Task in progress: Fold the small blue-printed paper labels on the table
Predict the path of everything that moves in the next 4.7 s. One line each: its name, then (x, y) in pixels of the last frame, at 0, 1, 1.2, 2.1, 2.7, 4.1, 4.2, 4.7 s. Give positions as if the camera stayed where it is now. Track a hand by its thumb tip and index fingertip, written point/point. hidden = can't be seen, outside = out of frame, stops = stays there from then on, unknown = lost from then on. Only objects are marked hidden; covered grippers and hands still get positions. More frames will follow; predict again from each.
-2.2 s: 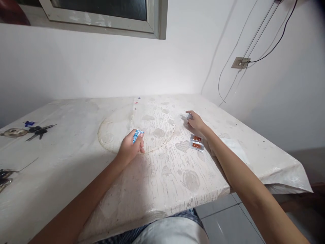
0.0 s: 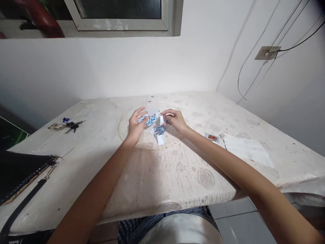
bunch of blue-printed paper labels: (154, 123) (156, 133) (157, 133) (160, 130) (159, 130) (155, 129) stops
left hand: (149, 118)/(145, 108) (151, 125)/(150, 118) (156, 132)/(155, 125) (153, 126)/(154, 122) (156, 126)/(156, 122) (112, 117)/(124, 109) (111, 118)/(124, 110) (115, 117)/(128, 110)
right hand: (163, 117)/(161, 115) (168, 124)/(161, 118) (168, 123)/(162, 119) (162, 128)/(161, 122) (164, 124)/(165, 119) (145, 135)/(144, 125) (142, 134)/(141, 125) (144, 128)/(142, 124)

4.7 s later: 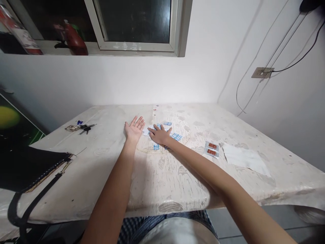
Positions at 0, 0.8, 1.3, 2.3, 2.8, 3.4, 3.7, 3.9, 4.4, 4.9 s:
bunch of blue-printed paper labels: (160, 137) (161, 135) (158, 135) (160, 136) (163, 135) (168, 142) stops
left hand: (126, 121)/(137, 116) (128, 121)/(138, 117) (137, 119)/(146, 119) (163, 129)/(164, 121) (150, 117)/(145, 110) (149, 120)/(174, 112) (135, 152)/(166, 133) (147, 161)/(161, 152) (190, 225)/(162, 213) (188, 224)/(163, 211)
right hand: (151, 132)/(148, 129) (161, 131)/(161, 126) (157, 131)/(160, 126) (163, 141)/(164, 132) (177, 131)/(174, 123) (227, 127)/(192, 120) (242, 153)/(195, 134) (244, 165)/(209, 148) (235, 230)/(239, 203) (230, 225)/(240, 203)

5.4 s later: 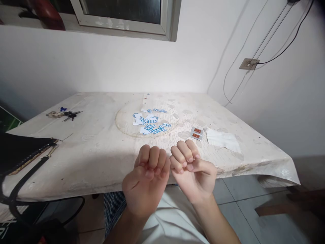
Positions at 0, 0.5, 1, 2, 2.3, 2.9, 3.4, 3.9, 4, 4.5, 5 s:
left hand: (155, 175)/(141, 171) (155, 178)/(142, 174) (154, 181)/(141, 174) (187, 180)/(188, 178) (186, 179)/(184, 176) (181, 173)/(181, 172) (183, 174)/(178, 173) (182, 171)/(176, 172) (182, 169)/(176, 172) (171, 159)/(167, 166) (164, 165)/(154, 168)
right hand: (191, 173)/(198, 162) (191, 171)/(202, 169) (193, 177)/(204, 175) (199, 179)/(205, 168) (196, 177)/(203, 168) (193, 171)/(197, 162) (190, 174)/(197, 166) (187, 174)/(195, 167) (186, 174)/(194, 167) (209, 147)/(212, 147) (185, 161)/(193, 163)

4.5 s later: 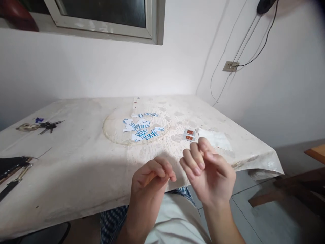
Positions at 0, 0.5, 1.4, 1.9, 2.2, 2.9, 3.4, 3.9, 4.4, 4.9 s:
left hand: (168, 172)/(164, 181) (160, 179)/(149, 185) (163, 192)/(139, 187) (159, 132)/(140, 125) (170, 130)/(147, 118) (163, 132)/(148, 134) (147, 156)/(135, 156) (132, 142)/(134, 152) (147, 148)/(149, 166) (153, 151)/(155, 174)
right hand: (206, 154)/(209, 155) (182, 174)/(191, 174) (171, 192)/(194, 197) (162, 140)/(171, 118) (169, 129)/(186, 78) (181, 139)/(191, 94) (174, 144)/(175, 122) (162, 161)/(155, 178) (173, 160)/(159, 178) (171, 160)/(160, 180)

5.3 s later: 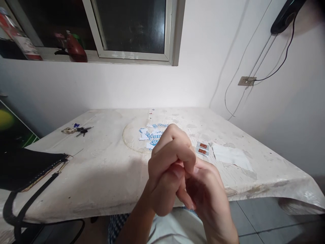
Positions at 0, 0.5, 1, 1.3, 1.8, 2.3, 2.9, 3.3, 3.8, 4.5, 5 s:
bunch of blue-printed paper labels: (153, 136) (153, 136) (153, 136) (153, 136) (153, 136) (153, 136) (153, 136) (153, 136) (160, 133) stops
left hand: (185, 165)/(195, 180) (177, 149)/(172, 158) (170, 146)/(164, 151) (170, 146)/(164, 150) (179, 146)/(169, 152) (186, 150)/(178, 158) (192, 158)/(195, 163) (158, 126)/(161, 121) (155, 145)/(155, 136) (158, 145)/(155, 143) (157, 143)/(154, 142)
right hand: (186, 165)/(191, 193) (184, 163)/(174, 178) (186, 163)/(170, 170) (186, 162)/(173, 169) (186, 161)/(186, 180) (187, 165)/(181, 177) (184, 162)/(189, 179) (165, 141)/(157, 137) (156, 146)/(154, 142) (162, 144)/(156, 140) (166, 137)/(162, 130)

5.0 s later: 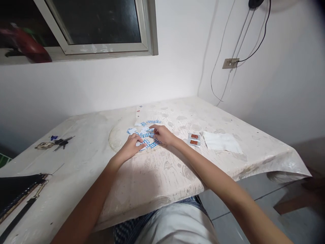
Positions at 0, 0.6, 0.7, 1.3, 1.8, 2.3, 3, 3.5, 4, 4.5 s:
left hand: (146, 143)/(143, 143) (149, 144)/(144, 142) (149, 144)/(143, 141) (151, 146)/(148, 141) (152, 146)/(148, 139) (152, 147)/(150, 139) (151, 145)/(152, 138) (151, 143)/(150, 136) (146, 140)/(144, 134) (147, 141)/(148, 139)
right hand: (155, 136)/(149, 128) (159, 136)/(154, 137) (159, 135)/(154, 136) (157, 136)/(153, 135) (157, 136)/(153, 136) (157, 136)/(154, 136) (153, 132)/(154, 134) (153, 133)/(154, 134) (153, 135)/(154, 137) (155, 133)/(156, 134)

